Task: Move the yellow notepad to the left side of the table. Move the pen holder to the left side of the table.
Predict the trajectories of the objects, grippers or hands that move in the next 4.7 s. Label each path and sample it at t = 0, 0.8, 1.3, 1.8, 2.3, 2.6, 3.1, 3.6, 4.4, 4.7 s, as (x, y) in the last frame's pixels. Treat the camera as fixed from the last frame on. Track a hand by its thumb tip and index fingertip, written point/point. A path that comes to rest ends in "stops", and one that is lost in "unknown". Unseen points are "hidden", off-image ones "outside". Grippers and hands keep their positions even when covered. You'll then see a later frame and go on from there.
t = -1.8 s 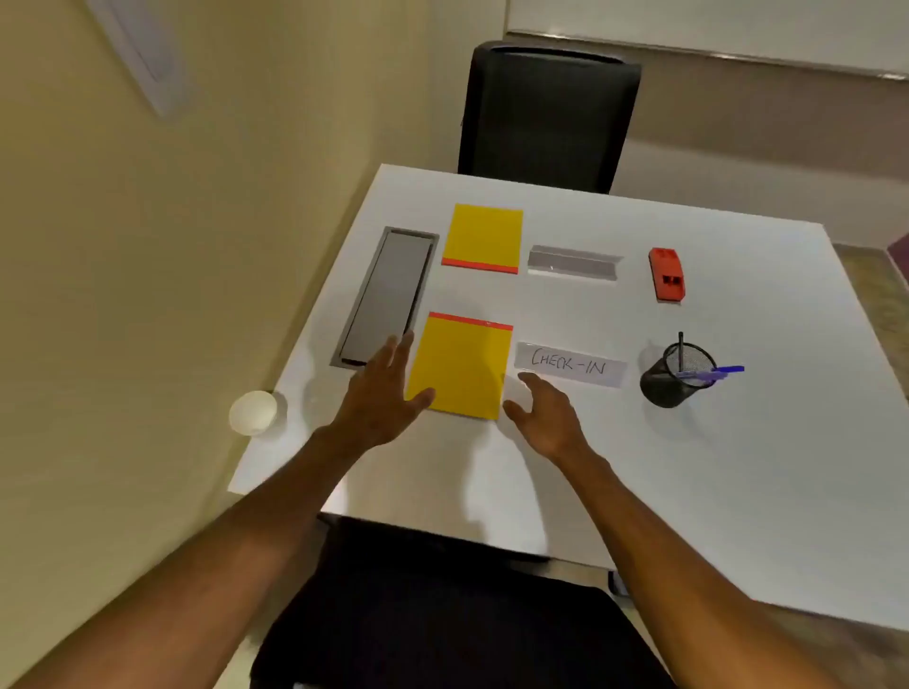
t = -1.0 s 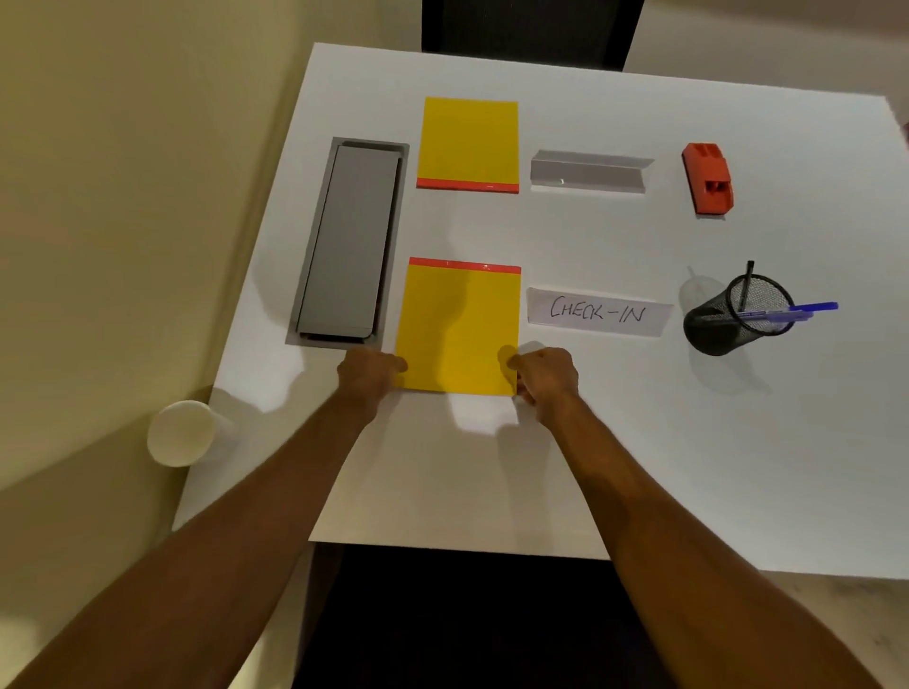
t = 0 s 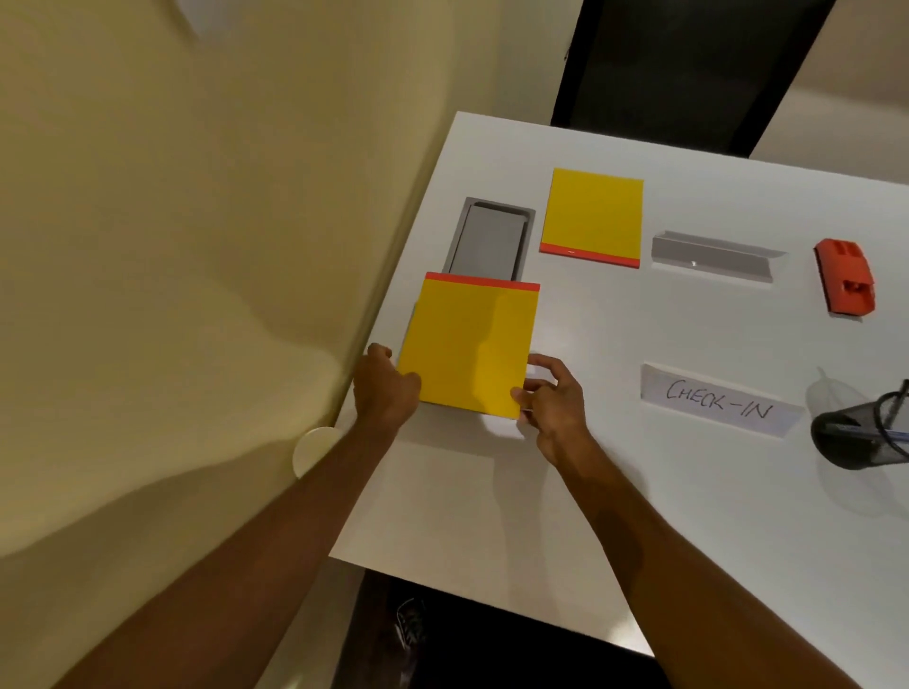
yellow notepad with red binding: (469, 344) (426, 355) (424, 355) (420, 353) (427, 359) stops
black mesh pen holder with pens: (866, 432) (866, 432) (866, 432) (866, 432) (866, 432) (866, 432) (866, 432) (869, 423) (864, 422) (759, 383)
left hand: (409, 376)/(389, 353) (421, 401)/(410, 355) (423, 400)/(410, 355) (463, 376)/(448, 335) (632, 413)/(617, 356) (732, 480)/(720, 416) (758, 509)/(745, 448) (748, 509)/(741, 450) (847, 497)/(834, 396) (781, 441)/(743, 368)
right hand: (517, 395)/(523, 359) (461, 391)/(470, 373) (467, 392)/(471, 380) (508, 393)/(518, 373) (696, 444)/(707, 427) (789, 475)/(831, 465) (833, 450)/outside (847, 424)/outside (835, 450)/outside (736, 432)/(802, 380)

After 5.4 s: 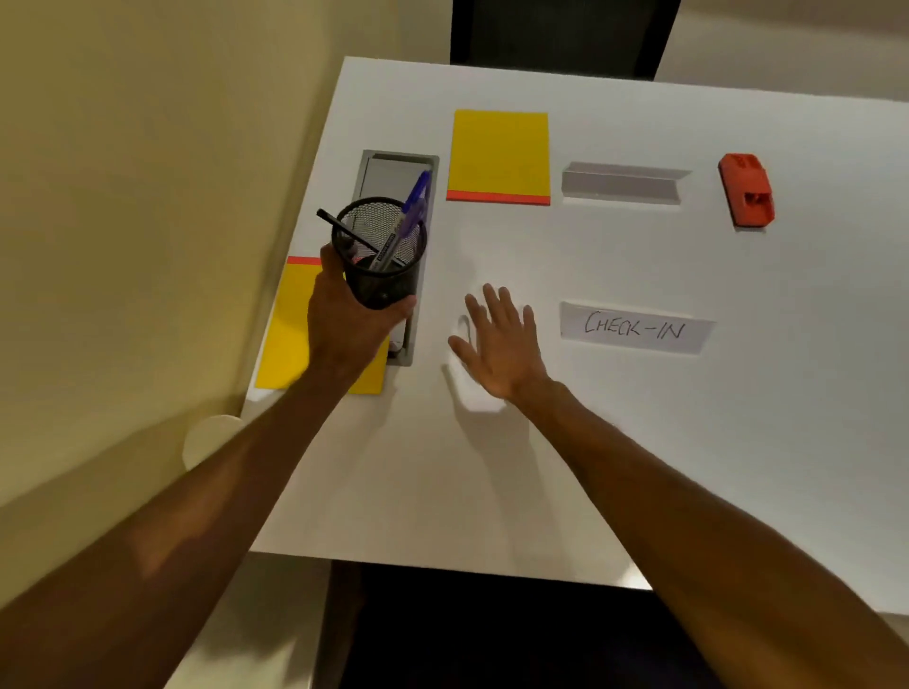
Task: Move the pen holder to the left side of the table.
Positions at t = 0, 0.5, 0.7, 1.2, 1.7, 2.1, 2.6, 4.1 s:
black mesh pen holder with pens: (379, 251) (319, 239) (308, 217) (303, 204) (300, 205) (300, 207) (295, 213) hidden
left hand: (415, 297)/(354, 245) (357, 277)/(297, 235) (350, 250)/(287, 217) (342, 231)/(278, 208) (338, 232)/(273, 211) (339, 237)/(271, 223) (394, 326)/(361, 284) unknown
right hand: (455, 333)/(473, 293) (432, 338)/(457, 294) (432, 338)/(456, 294) (432, 337)/(456, 293) (431, 337)/(456, 294) (433, 337)/(457, 294) (448, 340)/(463, 301) outside

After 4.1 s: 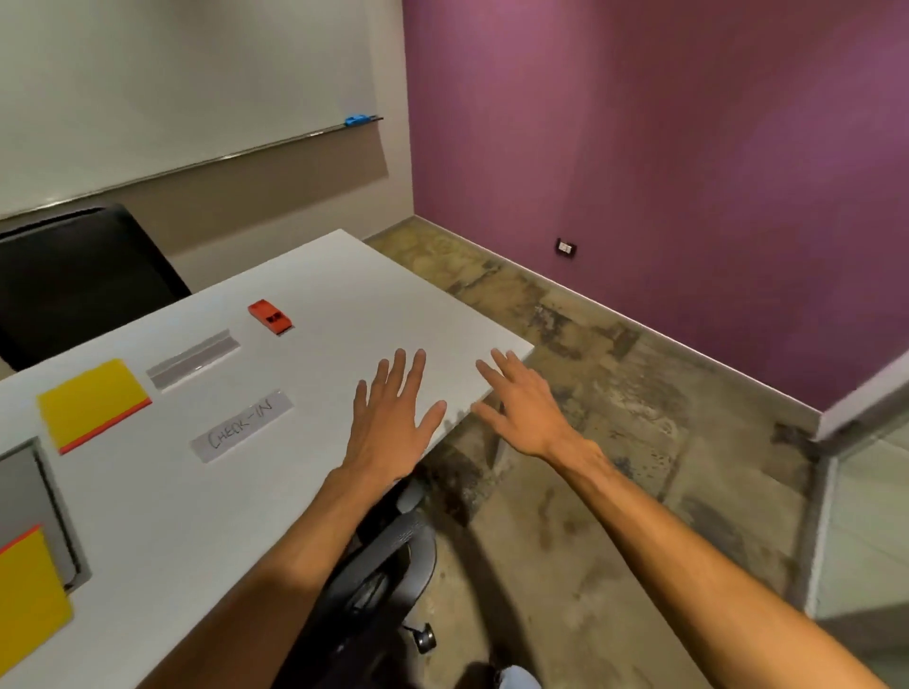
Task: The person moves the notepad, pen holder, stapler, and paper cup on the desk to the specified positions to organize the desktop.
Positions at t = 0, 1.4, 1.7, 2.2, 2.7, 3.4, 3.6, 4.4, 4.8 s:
left hand: (443, 399)/(417, 348) (583, 215)/(565, 194) (549, 191)/(529, 175) (502, 164)/(481, 154) (442, 144)/(422, 136) (350, 121)/(330, 115) (320, 119)/(299, 114) (214, 120)/(191, 117) (144, 127)/(119, 125)
right hand: (475, 400)/(483, 356) (618, 221)/(618, 201) (578, 196)/(574, 179) (522, 163)/(512, 150) (456, 142)/(445, 130) (360, 125)/(347, 116) (329, 123)/(314, 115) (215, 129)/(191, 123) (145, 135)/(115, 130)

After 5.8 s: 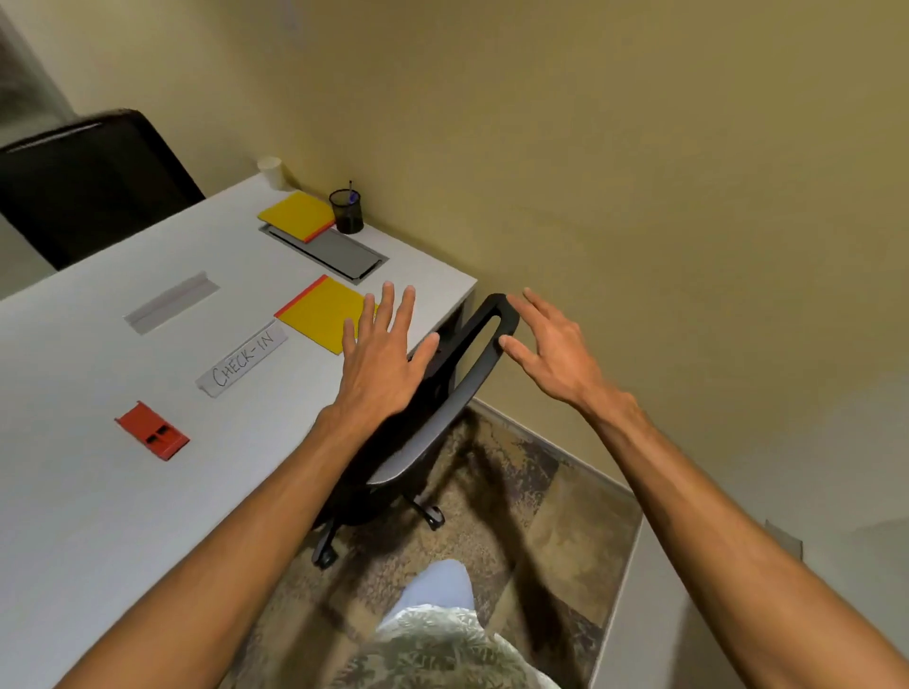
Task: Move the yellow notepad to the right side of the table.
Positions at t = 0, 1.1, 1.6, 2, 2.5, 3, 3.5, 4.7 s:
yellow notepad with red binding: (321, 310) (321, 310) (321, 310) (332, 311) (330, 316) (338, 307) (400, 279) (418, 269)
left hand: (430, 332)/(405, 285) (343, 263)/(312, 251) (341, 284)/(308, 280) (337, 312)/(307, 330) (327, 320)/(317, 340) (335, 341)/(327, 326) (397, 306)/(390, 296) (407, 292)/(409, 286)
right hand: (506, 335)/(514, 293) (370, 249)/(358, 235) (367, 273)/(354, 266) (361, 289)/(363, 290) (358, 294)/(365, 296) (374, 292)/(371, 287) (434, 268)/(424, 265) (444, 266)/(443, 262)

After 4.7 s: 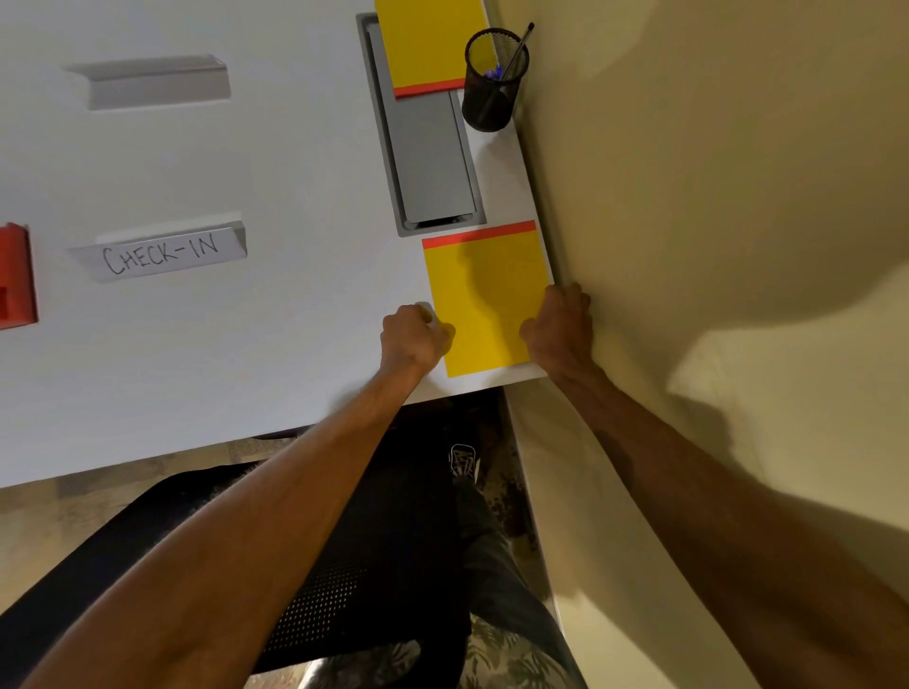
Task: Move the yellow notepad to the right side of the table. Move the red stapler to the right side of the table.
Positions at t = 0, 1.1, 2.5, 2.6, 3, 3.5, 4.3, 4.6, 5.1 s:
red stapler: (14, 276) (14, 276) (11, 269) (32, 259) (229, 217) (445, 193) (503, 170) stops
left hand: (439, 327)/(439, 331) (104, 342)/(46, 319) (12, 310)/outside (18, 306)/(3, 300) (182, 267)/(173, 231) (390, 258)/(360, 203) (402, 243)/(372, 202) (403, 242)/(372, 202) (395, 227)/(364, 180)
right hand: (538, 323)/(547, 308) (200, 349)/(179, 298) (179, 340)/(167, 292) (143, 319)/(145, 272) (171, 229)/(199, 244) (423, 191)/(461, 189) (480, 175)/(513, 153) (482, 175)/(516, 156) (470, 166)/(498, 137)

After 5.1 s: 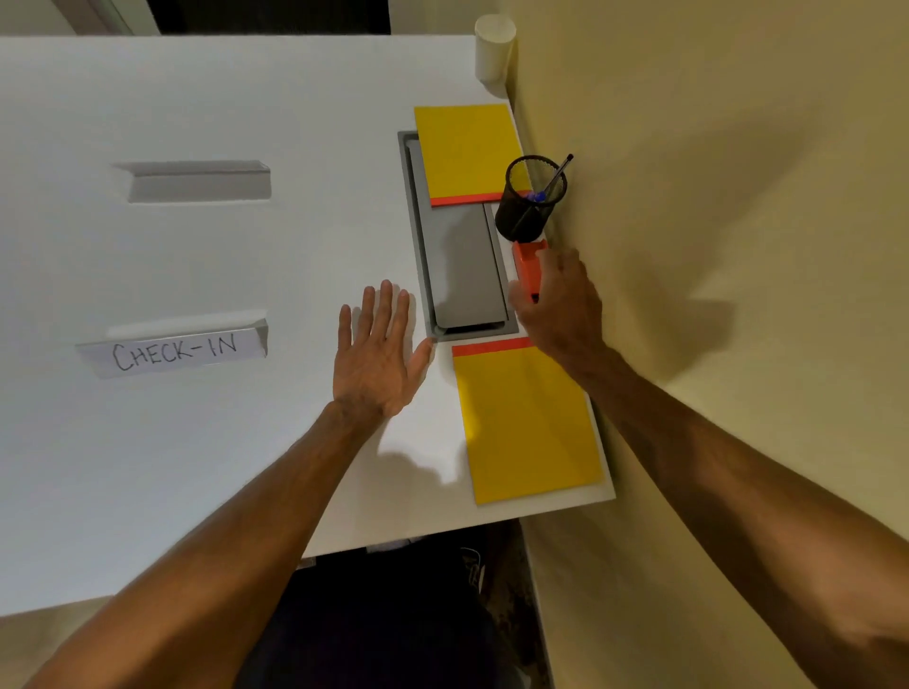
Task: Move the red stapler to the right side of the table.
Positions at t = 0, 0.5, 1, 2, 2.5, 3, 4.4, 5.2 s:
left hand: (431, 340)/(401, 290) (330, 381)/(291, 304) outside unknown
right hand: (511, 282)/(539, 255) (395, 367)/(424, 293) (132, 573)/(151, 410) unknown

